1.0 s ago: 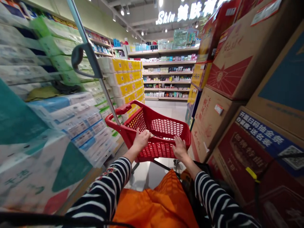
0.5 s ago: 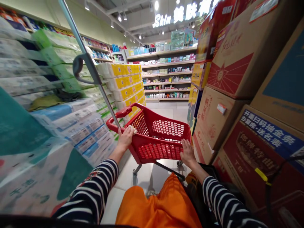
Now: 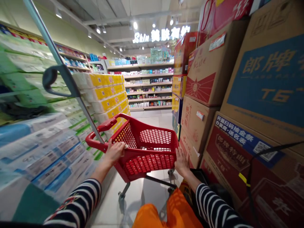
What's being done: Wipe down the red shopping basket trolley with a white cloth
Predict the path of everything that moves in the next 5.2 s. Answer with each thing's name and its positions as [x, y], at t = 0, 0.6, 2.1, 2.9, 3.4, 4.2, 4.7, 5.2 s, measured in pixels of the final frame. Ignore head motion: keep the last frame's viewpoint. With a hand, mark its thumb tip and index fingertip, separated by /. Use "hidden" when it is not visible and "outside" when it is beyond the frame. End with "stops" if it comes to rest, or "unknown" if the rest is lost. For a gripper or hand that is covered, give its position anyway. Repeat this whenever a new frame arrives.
white cloth: [124, 146] [165, 151] [123, 147] [125, 140] [83, 111] [89, 111] [98, 133] [120, 167]
left hand: [124, 149]/[127, 145] [165, 155]/[168, 151] [123, 150]/[127, 145] [116, 135]/[117, 129] [93, 136]/[86, 130] [104, 150]/[101, 143] [107, 154]/[106, 146] [110, 170]/[109, 163]
right hand: [177, 161]/[175, 148] [180, 161]/[177, 151] [178, 159]/[177, 147] [134, 145]/[134, 130] [87, 113]/[78, 106] [92, 117]/[84, 115] [102, 138]/[95, 137] [119, 171]/[116, 170]

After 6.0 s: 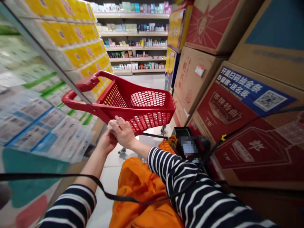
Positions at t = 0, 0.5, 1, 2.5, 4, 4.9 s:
red shopping basket trolley: [131, 108] [131, 108] [132, 107] [137, 107] [134, 106] [131, 106]
white cloth: [112, 126] [111, 110] [131, 111] [162, 124] [145, 110] [129, 123]
left hand: [112, 126]/[117, 122] [114, 132]/[111, 125] [126, 136]/[125, 125] [158, 131]/[161, 122] [134, 124]/[136, 114] [116, 131]/[115, 119]
right hand: [115, 132]/[111, 123] [114, 119]/[109, 117] [133, 120]/[126, 116] [166, 126]/[161, 123] [148, 117]/[141, 113] [133, 125]/[125, 124]

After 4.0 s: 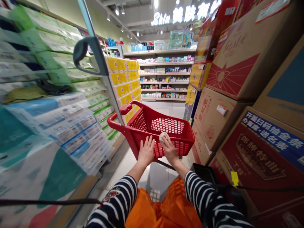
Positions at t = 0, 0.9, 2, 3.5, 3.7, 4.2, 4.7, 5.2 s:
red shopping basket trolley: [156, 133] [155, 133] [152, 134] [156, 131] [153, 131] [154, 132] [160, 128] [163, 129]
white cloth: [163, 137] [147, 147] [123, 125] [155, 132] [161, 129] [168, 125] [169, 125] [150, 127]
left hand: [151, 150]/[154, 139] [134, 152]/[136, 140] [118, 138]/[114, 125] [148, 140]/[150, 130] [144, 134]/[143, 122] [137, 138]/[139, 123] [137, 135]/[138, 123] [139, 136]/[142, 125]
right hand: [165, 144]/[159, 139] [150, 150]/[143, 147] [125, 130]/[121, 127] [156, 132]/[151, 127] [164, 129]/[158, 125] [166, 126]/[165, 122] [172, 124]/[170, 120] [153, 128]/[153, 122]

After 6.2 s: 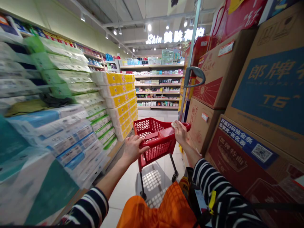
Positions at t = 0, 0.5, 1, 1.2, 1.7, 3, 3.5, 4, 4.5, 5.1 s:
red shopping basket trolley: [155, 139] [151, 138] [150, 140] [150, 140] [149, 139] [157, 139] [153, 139] stops
white cloth: [175, 125] [168, 128] [167, 135] [173, 134] [165, 137] [129, 149] [136, 154] [136, 161] [130, 147] [142, 153]
left hand: [147, 145]/[144, 142] [160, 147]/[156, 140] [158, 151]/[158, 138] [156, 151]/[157, 138] [164, 137]/[165, 134] [136, 145]/[140, 140] [132, 152]/[130, 147] [135, 161]/[136, 154] [123, 175]/[124, 169] [134, 168]/[134, 160]
right hand: [176, 127]/[174, 121] [171, 132]/[167, 125] [171, 140]/[167, 132] [173, 138]/[171, 130] [166, 141]/[164, 129] [164, 148]/[161, 142] [152, 152]/[152, 143] [139, 163]/[136, 154] [129, 154]/[126, 152] [142, 158]/[138, 155]

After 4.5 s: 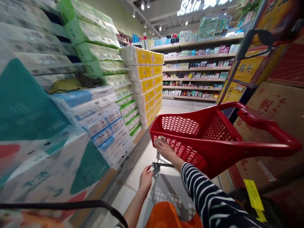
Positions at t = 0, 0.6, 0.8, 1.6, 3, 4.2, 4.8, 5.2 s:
white cloth: [159, 141] [172, 150] [181, 154] [214, 147] [219, 144] [200, 137] [189, 141] [180, 149]
left hand: [152, 171]/[152, 165] [164, 168]/[163, 157] [169, 168]/[169, 156] [196, 173]/[197, 157] [183, 145]/[181, 131] [167, 156]/[165, 142] [164, 162]/[163, 147] [165, 167]/[165, 151]
right hand: [158, 148]/[154, 145] [172, 157]/[167, 152] [179, 160]/[173, 155] [213, 155]/[205, 148] [217, 151]/[211, 145] [204, 138]/[199, 133] [193, 145]/[188, 138] [184, 152]/[179, 143]

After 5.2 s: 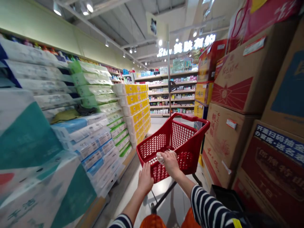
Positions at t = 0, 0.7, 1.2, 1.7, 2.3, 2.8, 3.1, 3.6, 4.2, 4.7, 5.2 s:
red shopping basket trolley: [170, 149] [169, 147] [168, 148] [168, 150] [166, 148] [171, 154] [171, 155] [173, 153] [169, 155] stops
white cloth: [161, 157] [158, 167] [158, 165] [156, 163] [151, 166] [155, 178] [158, 181] [162, 175] [161, 175] [160, 176] hidden
left hand: [149, 176]/[149, 162] [152, 168]/[156, 162] [151, 169]/[155, 164] [158, 160]/[159, 158] [152, 168]/[153, 163] [154, 183]/[156, 177] [160, 185]/[162, 181] [164, 179]/[165, 173] [166, 182]/[169, 175] [163, 181]/[163, 174] [161, 181]/[160, 174]
right hand: [164, 159]/[159, 153] [168, 166]/[162, 157] [169, 166]/[163, 157] [158, 162]/[154, 155] [161, 171]/[157, 160] [172, 179]/[165, 167] [173, 176]/[169, 166] [181, 177]/[179, 167] [180, 177]/[178, 167] [178, 179]/[177, 168] [177, 187]/[175, 174]

